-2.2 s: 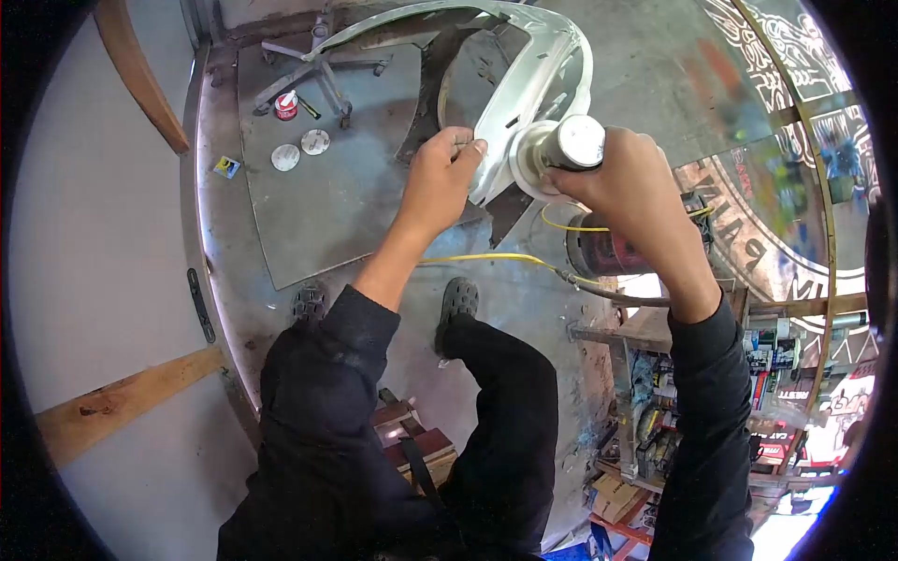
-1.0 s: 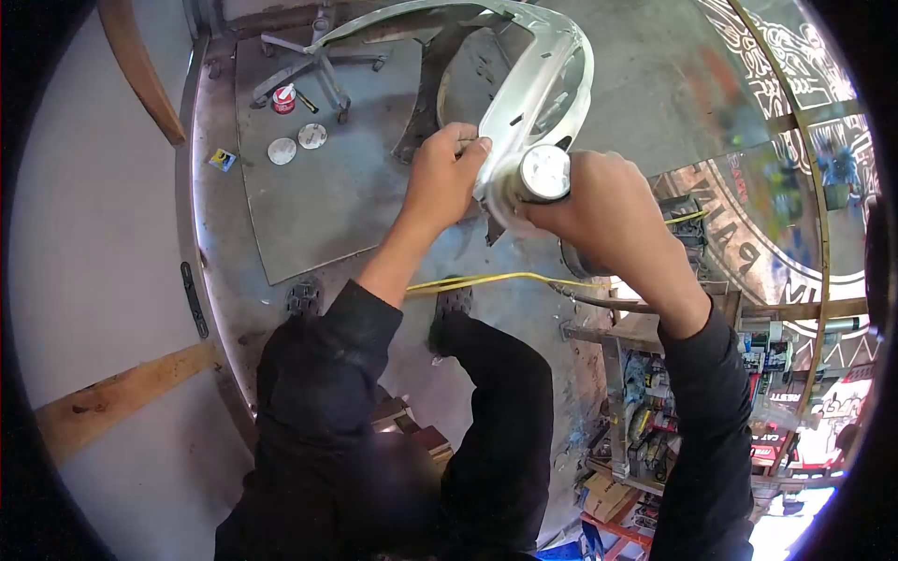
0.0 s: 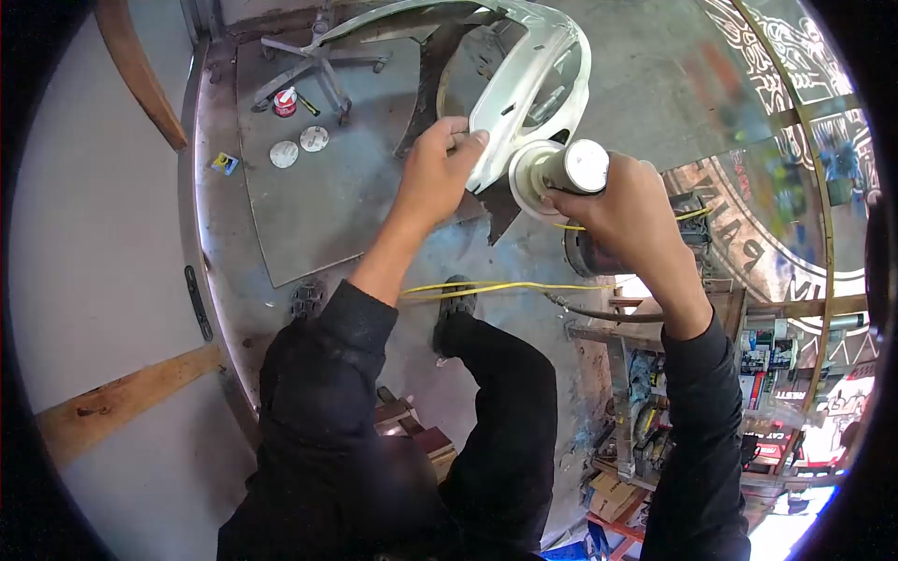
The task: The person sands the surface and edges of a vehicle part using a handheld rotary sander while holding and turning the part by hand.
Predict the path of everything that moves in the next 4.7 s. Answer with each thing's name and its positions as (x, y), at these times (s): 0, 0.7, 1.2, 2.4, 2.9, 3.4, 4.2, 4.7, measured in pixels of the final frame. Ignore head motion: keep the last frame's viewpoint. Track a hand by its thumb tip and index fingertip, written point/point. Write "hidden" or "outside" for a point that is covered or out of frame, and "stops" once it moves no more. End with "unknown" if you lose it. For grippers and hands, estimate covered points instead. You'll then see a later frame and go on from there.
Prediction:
handheld rotary sander: (563, 171) (529, 159) (526, 169) (532, 176) (518, 186) (507, 189) (494, 188) (494, 190)
white plastic car bumper: (525, 67) (531, 67) (534, 71) (525, 72) (531, 88) (536, 91) (530, 92) (528, 93)
left hand: (484, 138)/(474, 131) (477, 140)/(477, 137) (480, 140)/(477, 136) (462, 123)/(459, 122) (466, 131)/(447, 111) (458, 121)/(447, 106) (419, 104)/(442, 106) unknown
right hand: (553, 195)/(586, 188) (529, 182)/(568, 171) (529, 195)/(567, 184) (513, 185)/(526, 173) (503, 197)/(515, 192) (491, 203)/(511, 201) (480, 204)/(506, 199) (481, 205)/(504, 201)

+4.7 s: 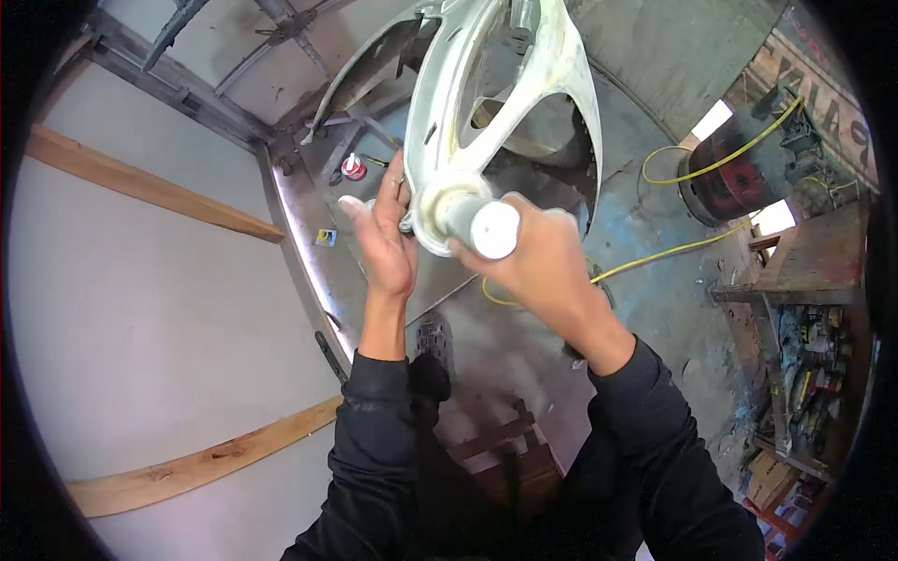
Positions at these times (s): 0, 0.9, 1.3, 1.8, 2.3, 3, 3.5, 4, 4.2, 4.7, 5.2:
handheld rotary sander: (471, 220) (455, 228) (451, 234) (465, 218) (473, 209) (480, 195) (471, 212) (464, 222) (463, 227) (460, 238) (471, 226)
right hand: (456, 246)/(494, 224) (444, 255)/(478, 230) (441, 259)/(474, 235) (449, 242)/(485, 221) (455, 237)/(490, 216) (460, 220)/(494, 198) (456, 238)/(488, 214) (451, 245)/(488, 227) (450, 252)/(486, 231) (450, 263)/(485, 241) (456, 252)/(490, 230)

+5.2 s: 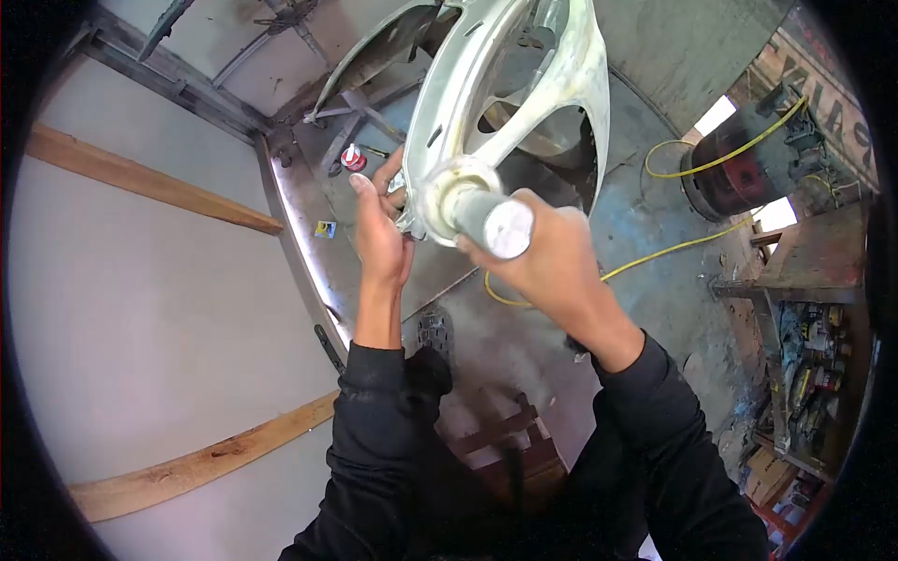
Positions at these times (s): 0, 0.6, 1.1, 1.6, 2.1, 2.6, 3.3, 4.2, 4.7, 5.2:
handheld rotary sander: (481, 216) (498, 188) (460, 248) (500, 180) (479, 221) (492, 190) (471, 210) (485, 231) (492, 222) (534, 163)
left hand: (351, 174)/(404, 151) (353, 172)/(404, 149) (360, 172)/(414, 152) (362, 168)/(413, 148) (361, 170)/(408, 148) (361, 170)/(411, 149) (379, 164)/(422, 146) (376, 161)/(416, 145) (387, 156)/(419, 141) (385, 161)/(417, 145)
right hand: (466, 242)/(501, 220) (479, 214)/(517, 201) (452, 278)/(485, 248) (479, 207)/(510, 186) (459, 249)/(496, 221) (474, 217)/(512, 198) (456, 243)/(497, 219) (475, 261)/(510, 234) (479, 251)/(510, 222) (511, 190)/(535, 160)

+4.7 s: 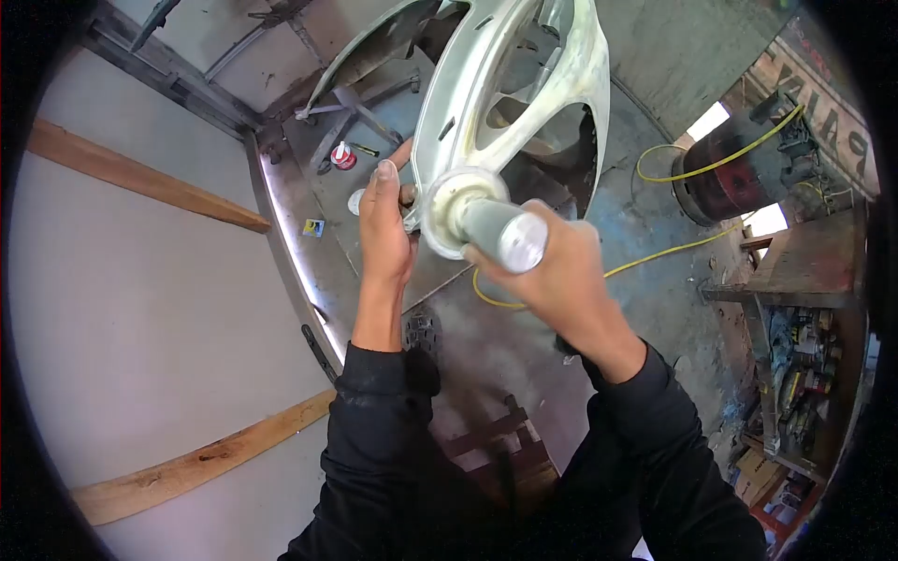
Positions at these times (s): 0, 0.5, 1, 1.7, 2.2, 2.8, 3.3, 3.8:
handheld rotary sander: (488, 224) (532, 164) (477, 236) (483, 231) (486, 153) (484, 116) (488, 216) (503, 197)
white plastic car bumper: (485, 84) (483, 84) (484, 76) (478, 61) (473, 56) (469, 56) (474, 66) (471, 73)
left hand: (381, 154)/(414, 139) (378, 159)/(411, 144) (381, 153)/(421, 136) (381, 148)/(433, 132) (383, 148)/(436, 132) (384, 147)/(439, 134) (377, 147)/(433, 132) (368, 149)/(425, 133)
right hand: (475, 254)/(506, 225) (509, 192)/(533, 161) (467, 265)/(504, 236) (484, 264)/(517, 223) (481, 185)/(514, 146) (473, 149)/(529, 128) (483, 249)/(519, 212) (481, 226)/(510, 197)

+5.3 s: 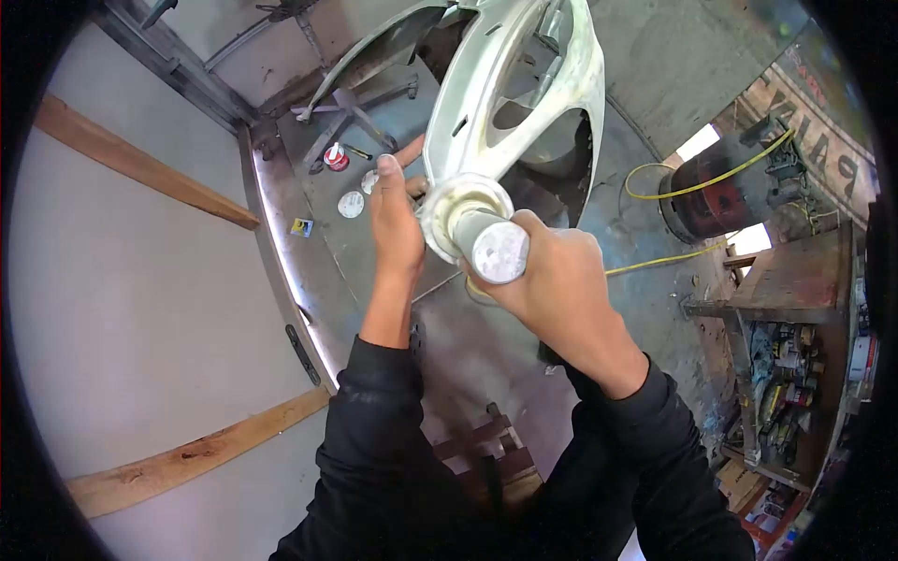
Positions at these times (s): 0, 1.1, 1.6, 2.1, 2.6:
handheld rotary sander: (480, 237) (506, 226) (551, 164) (547, 161) (516, 189)
right hand: (471, 263)/(509, 235) (492, 251)/(525, 230) (535, 183)/(551, 165) (531, 181)/(548, 163) (507, 214)/(529, 189)

